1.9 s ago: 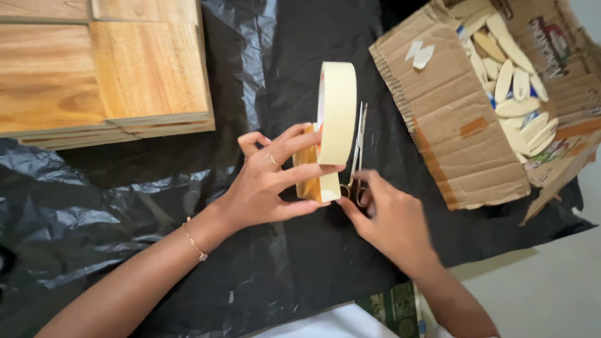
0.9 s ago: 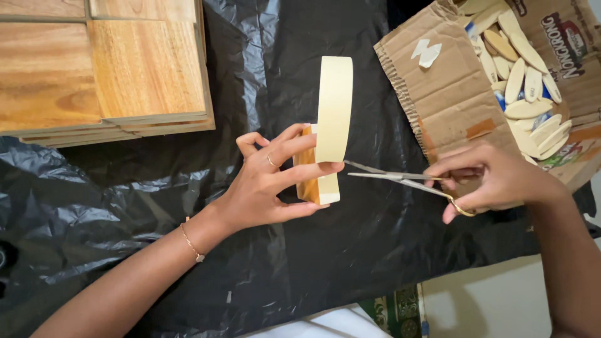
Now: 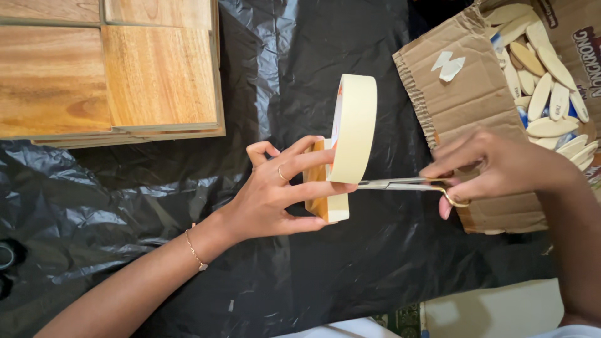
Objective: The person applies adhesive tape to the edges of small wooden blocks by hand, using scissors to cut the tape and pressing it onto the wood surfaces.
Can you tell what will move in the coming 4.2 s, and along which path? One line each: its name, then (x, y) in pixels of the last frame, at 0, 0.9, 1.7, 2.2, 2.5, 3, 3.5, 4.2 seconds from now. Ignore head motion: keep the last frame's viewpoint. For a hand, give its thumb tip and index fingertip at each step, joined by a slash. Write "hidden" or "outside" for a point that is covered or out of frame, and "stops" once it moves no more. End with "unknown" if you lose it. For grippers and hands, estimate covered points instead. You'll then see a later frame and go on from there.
small square wooden block: (322, 184) (324, 190) (323, 197) (320, 187) (320, 184) (322, 184) (321, 179) (339, 183)
roll of masking tape: (353, 129) (324, 122) (320, 123) (355, 91) stops
gold-handled metal scissors: (406, 185) (410, 160) (393, 167) (373, 174) stops
left hand: (331, 207)/(349, 189) (327, 207)/(347, 181) (333, 221)/(338, 179) (328, 233)/(304, 127) (327, 230)/(303, 123) (326, 228)/(306, 125) (326, 226)/(300, 120) (327, 236)/(275, 103)
right hand: (445, 195)/(421, 187) (455, 192)/(450, 184) (300, 179)/(325, 169) (347, 124)/(344, 97) (367, 236)/(323, 221) (372, 224)/(319, 215) (315, 235)/(323, 175) (339, 222)/(393, 121)

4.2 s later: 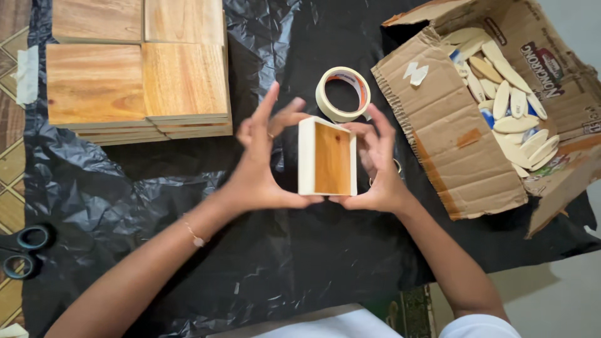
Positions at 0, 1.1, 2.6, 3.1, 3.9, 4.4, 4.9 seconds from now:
small square wooden block: (329, 158) (326, 154) (331, 150) (319, 147) (315, 149) stops
roll of masking tape: (343, 94) (344, 92) (313, 157) (313, 157) hidden hidden hidden
left hand: (321, 202)/(275, 89) (310, 195)/(267, 90) (319, 188)/(274, 94) (307, 186)/(270, 94) (306, 190)/(270, 98) stops
right hand: (332, 198)/(370, 107) (358, 123)/(361, 81) (340, 184)/(362, 105) (332, 184)/(343, 115) (335, 121)/(324, 106) (327, 118)/(319, 104) (336, 125)/(307, 106)

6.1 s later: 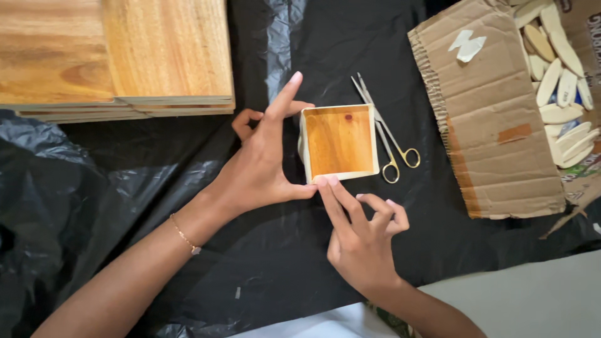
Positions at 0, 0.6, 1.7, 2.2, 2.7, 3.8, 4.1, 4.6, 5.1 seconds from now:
left hand: (328, 191)/(294, 85) (328, 189)/(295, 82) (328, 191)/(296, 87) (332, 190)/(299, 90) (324, 189)/(298, 86) (292, 143)/(298, 103) (312, 194)/(320, 90) (300, 192)/(316, 93) (302, 192)/(322, 103)
right hand: (357, 219)/(323, 183) (364, 236)/(357, 179) (359, 242)/(361, 182) (344, 237)/(323, 188) (373, 242)/(385, 177) (370, 122)/(358, 113) (384, 132)/(362, 118) (363, 182)/(366, 110) (377, 136)/(362, 129)

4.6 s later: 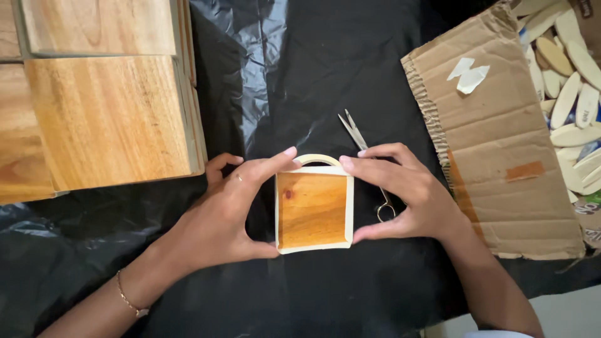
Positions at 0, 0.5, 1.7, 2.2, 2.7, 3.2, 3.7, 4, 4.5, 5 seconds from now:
small square wooden block: (315, 209) (315, 212) (323, 235) (323, 229) (326, 228) (326, 233) (323, 240) (337, 242) (345, 250) (356, 255)
left hand: (282, 254)/(290, 156) (285, 254)/(299, 164) (299, 262)/(296, 203) (306, 258)/(295, 204) (307, 256)/(302, 207) (301, 244)/(310, 219) (335, 212)/(317, 223) (333, 225)/(326, 222) (319, 237)/(334, 231) (305, 266)/(342, 241)
right hand: (352, 240)/(350, 165) (365, 190)/(347, 185) (355, 234)/(345, 205) (361, 208)/(341, 188) (368, 192)/(360, 211) (355, 198)/(342, 188) (332, 201)/(326, 188) (343, 192)/(336, 186) (341, 207)/(335, 202) (345, 207)/(338, 205)

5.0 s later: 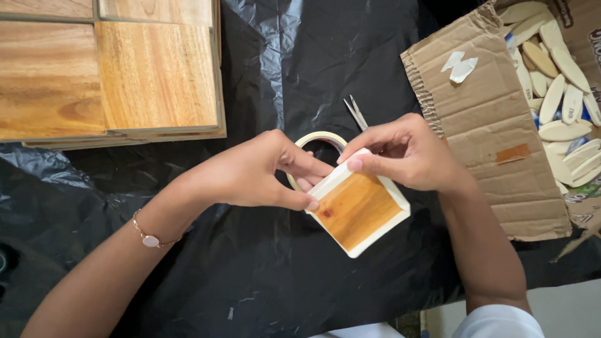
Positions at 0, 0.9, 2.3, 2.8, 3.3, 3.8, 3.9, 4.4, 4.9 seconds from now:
small square wooden block: (358, 204) (353, 179) (338, 192) (324, 201) (321, 192) (337, 182) (335, 172) (351, 125) (362, 154)
left hand: (313, 209)/(346, 189) (311, 198)/(343, 174) (334, 162)/(322, 178) (343, 153)/(300, 178) (337, 136)/(304, 161) (336, 139)/(318, 154) (333, 133)/(315, 148) (304, 96)/(300, 114) (331, 144)/(350, 123)
right hand: (349, 163)/(343, 163) (339, 160)/(339, 137) (349, 163)/(329, 136) (341, 170)/(324, 136) (348, 165)/(332, 147) (357, 151)/(340, 139) (357, 160)/(354, 157) (371, 142)/(354, 113) (379, 158)/(364, 143)

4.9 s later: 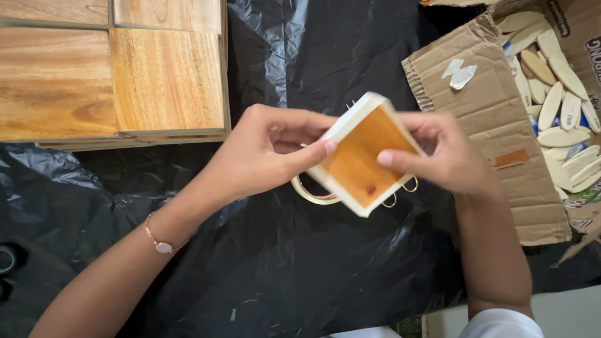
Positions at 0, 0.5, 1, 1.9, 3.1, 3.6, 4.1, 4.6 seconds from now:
small square wooden block: (364, 156) (343, 192) (347, 167) (343, 166) (346, 170) (351, 128) (340, 170) (336, 176)
left hand: (335, 145)/(353, 125) (334, 148)/(348, 155) (321, 123)/(337, 130) (336, 138)/(338, 111) (338, 155)/(344, 145) (333, 126)/(328, 114) (335, 140)/(338, 139) (336, 138)/(342, 131)
right hand: (381, 160)/(366, 145) (356, 188)/(354, 184) (362, 160)/(362, 130) (359, 161)/(351, 156) (351, 154)/(348, 149) (352, 147)/(352, 118) (346, 182)/(348, 168) (337, 188)/(351, 180)

